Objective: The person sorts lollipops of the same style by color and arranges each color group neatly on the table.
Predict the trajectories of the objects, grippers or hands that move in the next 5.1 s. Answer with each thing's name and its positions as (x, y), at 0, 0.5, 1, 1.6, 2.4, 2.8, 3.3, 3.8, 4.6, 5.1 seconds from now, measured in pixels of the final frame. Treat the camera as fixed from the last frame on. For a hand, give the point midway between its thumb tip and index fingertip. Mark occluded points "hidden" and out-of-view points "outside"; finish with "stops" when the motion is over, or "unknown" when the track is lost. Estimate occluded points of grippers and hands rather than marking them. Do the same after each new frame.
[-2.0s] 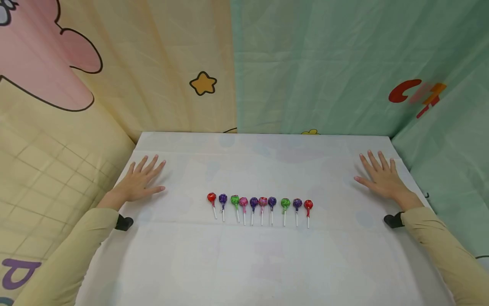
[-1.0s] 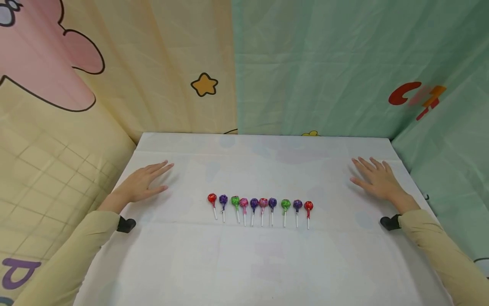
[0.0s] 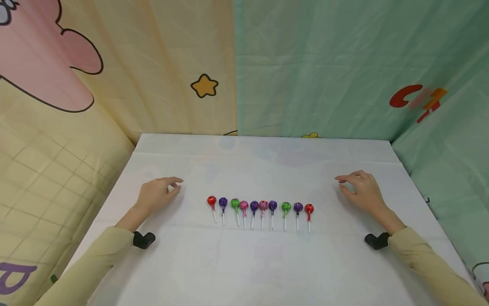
red lollipop: (309, 209) (309, 209) (309, 209) (309, 209) (309, 209) (309, 209) (310, 209) (313, 206) (315, 199) (310, 194)
left hand: (178, 185) (192, 189) (205, 196) (209, 199) (210, 201) (211, 201) (211, 201) (211, 202) (207, 197) (213, 194)
right hand: (340, 183) (326, 190) (315, 200) (309, 208) (308, 210) (309, 210) (309, 210) (313, 207) (315, 200) (311, 194)

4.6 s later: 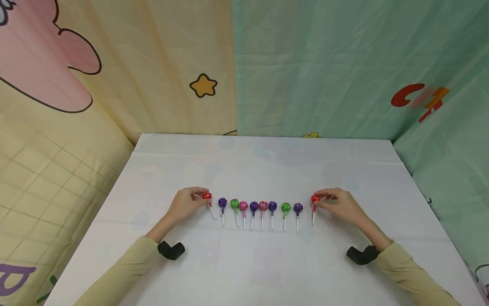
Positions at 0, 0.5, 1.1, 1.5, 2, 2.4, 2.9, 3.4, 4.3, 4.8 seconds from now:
red lollipop: (208, 197) (213, 194) (230, 191) (236, 187) (237, 174) (237, 164) (240, 154) (243, 149) (247, 140) (249, 136)
red lollipop: (315, 200) (311, 194) (294, 190) (285, 184) (280, 177) (275, 169) (269, 158) (266, 150) (260, 139) (259, 137)
left hand: (207, 198) (212, 194) (229, 192) (236, 186) (237, 173) (237, 164) (239, 153) (243, 148) (247, 139) (248, 135)
right hand: (315, 200) (311, 195) (293, 191) (283, 184) (278, 177) (273, 168) (267, 158) (263, 149) (259, 137) (258, 136)

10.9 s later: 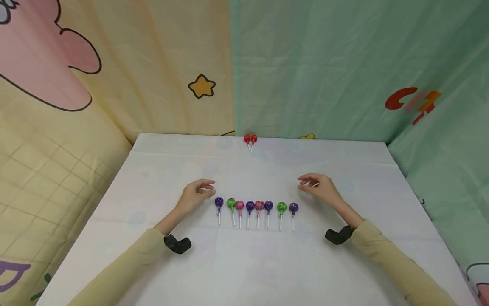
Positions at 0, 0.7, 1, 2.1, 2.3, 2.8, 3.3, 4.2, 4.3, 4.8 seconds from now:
purple lollipop: (293, 208) (293, 208) (293, 208) (294, 208) (294, 208) (294, 208) (295, 207) (297, 202) (297, 200) (293, 194)
left hand: (212, 188) (212, 198) (215, 198) (220, 202) (220, 202) (220, 202) (219, 202) (213, 198) (213, 197) (221, 195)
right hand: (298, 183) (301, 197) (298, 201) (293, 209) (293, 209) (293, 209) (293, 209) (296, 203) (296, 201) (293, 194)

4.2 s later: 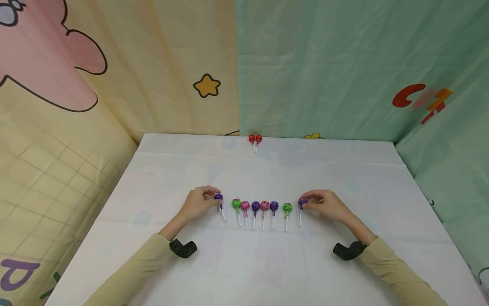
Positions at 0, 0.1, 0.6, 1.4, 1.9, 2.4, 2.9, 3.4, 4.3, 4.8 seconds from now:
purple lollipop: (219, 198) (218, 196) (226, 196) (244, 185) (249, 174) (250, 167) (250, 160) (247, 152) (252, 148) (252, 150)
purple lollipop: (303, 202) (302, 201) (299, 194) (282, 183) (274, 174) (268, 167) (265, 160) (262, 155) (262, 149) (260, 150)
left hand: (218, 198) (219, 197) (226, 196) (245, 185) (249, 173) (251, 166) (250, 158) (246, 150) (251, 148) (251, 149)
right hand: (302, 204) (302, 202) (299, 195) (281, 184) (272, 174) (267, 166) (263, 159) (260, 154) (261, 148) (259, 150)

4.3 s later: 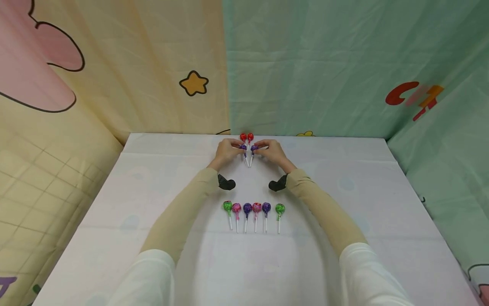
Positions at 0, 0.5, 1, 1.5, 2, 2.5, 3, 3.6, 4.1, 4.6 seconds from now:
left hand: (242, 148) (242, 149) (243, 150) (242, 149) (242, 151) (240, 150) (235, 151) (234, 156) (236, 172) (240, 187)
right hand: (252, 148) (250, 149) (250, 150) (249, 151) (250, 151) (252, 151) (257, 153) (267, 158) (273, 170) (273, 186)

